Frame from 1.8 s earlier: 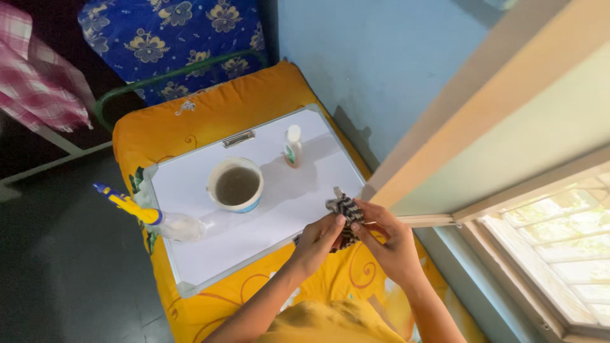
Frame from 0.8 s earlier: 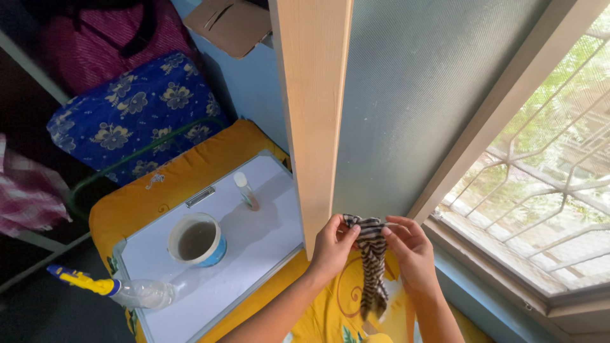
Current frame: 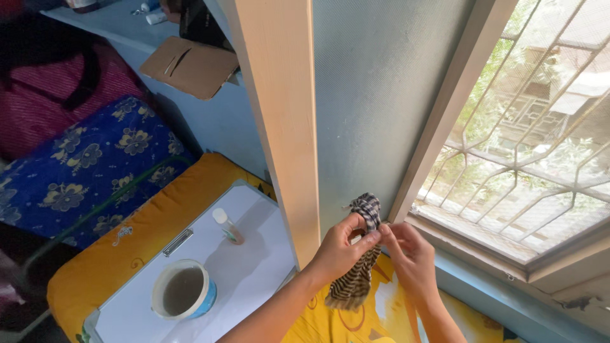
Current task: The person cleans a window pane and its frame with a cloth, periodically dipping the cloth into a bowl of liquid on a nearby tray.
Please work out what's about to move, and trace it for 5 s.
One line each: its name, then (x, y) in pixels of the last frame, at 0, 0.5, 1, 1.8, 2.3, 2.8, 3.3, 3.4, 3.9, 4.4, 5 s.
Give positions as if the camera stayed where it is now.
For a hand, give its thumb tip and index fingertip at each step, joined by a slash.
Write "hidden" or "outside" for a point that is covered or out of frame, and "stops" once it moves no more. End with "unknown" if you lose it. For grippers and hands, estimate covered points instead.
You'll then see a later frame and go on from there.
black-and-white checkered cloth: (358, 250) (394, 225) (424, 219) (461, 197) (464, 208) (441, 226) (454, 223) (450, 221) (443, 220) (421, 126) (421, 4)
left hand: (377, 236)/(375, 233) (353, 196)/(350, 200) (391, 202)/(391, 202) (441, 180)/(436, 184) (447, 195)/(448, 183) (413, 204)/(415, 181) (442, 226)/(428, 204) (427, 229)/(421, 212) (420, 209)/(408, 205) (403, 143)/(413, 116) (395, 91)/(402, 44)
right hand: (385, 229)/(386, 229) (441, 199)/(443, 195) (457, 221)/(457, 209) (512, 188)/(504, 185) (517, 171)/(471, 188) (473, 236)/(465, 221) (473, 230)/(470, 215) (472, 229)/(472, 219) (482, 201)/(463, 200) (469, 117)/(437, 96) (398, 36)/(398, 9)

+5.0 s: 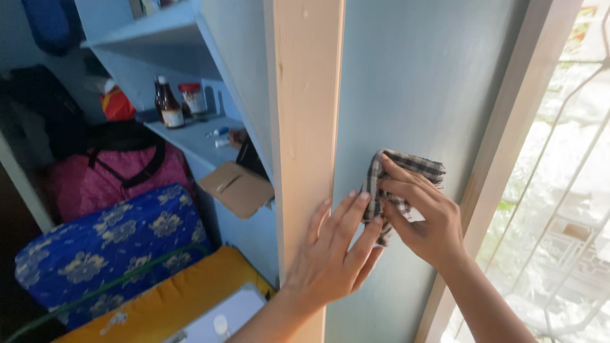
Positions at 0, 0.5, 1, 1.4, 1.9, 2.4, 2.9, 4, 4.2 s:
black-and-white checkered cloth: (400, 186) outside outside outside outside outside outside outside outside
left hand: (377, 245)/(377, 216) (396, 158)/(395, 114) outside outside outside outside outside outside outside
right hand: (384, 202)/(383, 186) outside outside outside outside outside outside outside outside

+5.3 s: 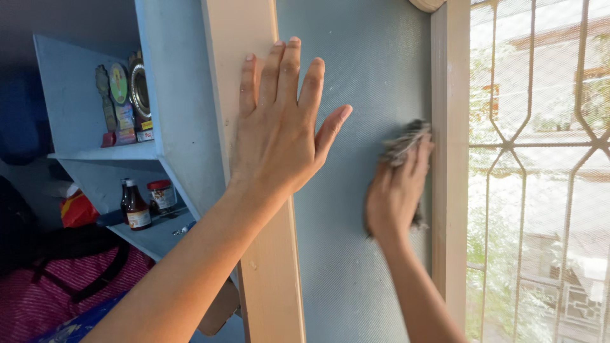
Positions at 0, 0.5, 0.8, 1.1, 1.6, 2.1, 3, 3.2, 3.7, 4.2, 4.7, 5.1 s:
black-and-white checkered cloth: (404, 157) (344, 181) (410, 188) (329, 216) (373, 206) (402, 244) (407, 271) (356, 273) (399, 292) outside (406, 332) outside
left hand: (346, 107)/(315, 59) (342, 170)/(320, 124) (350, 276)/(323, 224) (352, 291)/(323, 233) (344, 282)/(322, 229) (346, 284)/(323, 231) (342, 271)/(319, 223) (340, 272)/(317, 224) (338, 274)/(315, 228) outside/(314, 338) outside/(320, 328) outside/(318, 328)
right hand: (389, 156)/(403, 132) (347, 204)/(333, 163) (398, 186)/(398, 171) (307, 255)/(317, 215) (368, 227)/(365, 197) (388, 249)/(397, 230) (395, 266)/(416, 254) (340, 295)/(344, 265) (381, 299)/(390, 278) outside/(323, 337) (393, 334)/(412, 321) outside

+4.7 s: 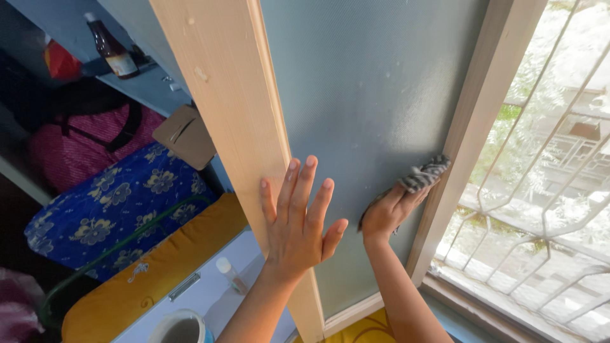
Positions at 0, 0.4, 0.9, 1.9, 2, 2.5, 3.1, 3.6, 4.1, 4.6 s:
black-and-white checkered cloth: (419, 179) (358, 214) (383, 202) (415, 216) (414, 214) (343, 247) (409, 226) (363, 268) (412, 241) (338, 278)
left hand: (341, 219)/(326, 178) (340, 219)/(324, 178) (343, 214)/(327, 173) (357, 296)/(339, 273) (355, 298)/(336, 275) (355, 306)/(338, 274) (354, 302)/(338, 267) (359, 298)/(348, 265) (368, 287)/(355, 257) (365, 283)/(355, 255)
right hand: (405, 181)/(428, 169) (325, 228)/(325, 206) (364, 207)/(393, 188) (400, 219)/(416, 207) (400, 219)/(418, 206) (315, 266)/(317, 246) (392, 232)/(412, 215) (347, 283)/(328, 279) (394, 239)/(397, 232) (322, 289)/(332, 267)

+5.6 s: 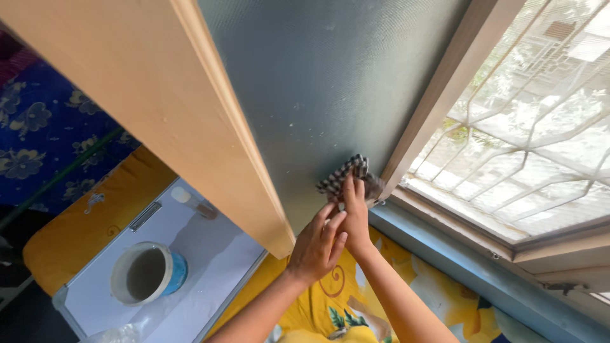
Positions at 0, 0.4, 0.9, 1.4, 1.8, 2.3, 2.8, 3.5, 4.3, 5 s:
black-and-white checkered cloth: (349, 179) (362, 176) (346, 206) (304, 231) (291, 223) (358, 200) (334, 210) (335, 206) (294, 284) (262, 298)
left hand: (345, 234)/(341, 211) (372, 215)/(363, 184) (363, 223)/(354, 202) (321, 254)/(299, 231) (308, 261)/(293, 236) (366, 232)/(356, 206) (323, 265)/(319, 259) (314, 257)/(309, 251) (244, 259)/(295, 254) (260, 302)/(255, 269)
right hand: (341, 200)/(347, 171) (350, 205)/(356, 182) (353, 213)/(341, 207) (298, 259)/(307, 230) (287, 256)/(285, 232) (340, 210)/(341, 200) (329, 223)/(329, 203) (325, 219)/(343, 191) (320, 271)/(328, 250) (270, 278)/(269, 268)

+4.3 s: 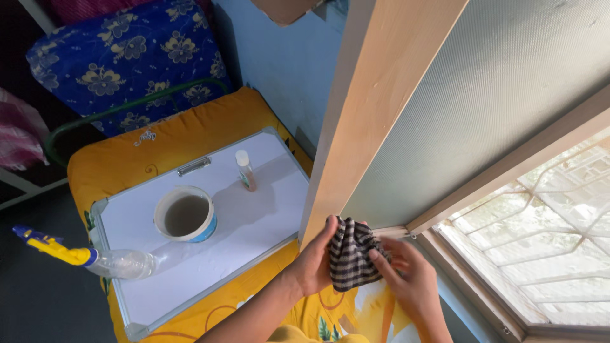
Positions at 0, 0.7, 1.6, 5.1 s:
black-and-white checkered cloth: (355, 254) (321, 257) (362, 232) (508, 80)
left hand: (329, 215)/(366, 229) (319, 259)/(316, 233) (364, 241)/(356, 233) (606, 101)/outside
right hand: (377, 253)/(385, 240) (339, 240)/(338, 233) (385, 244)/(391, 235) (510, 192)/(509, 180)

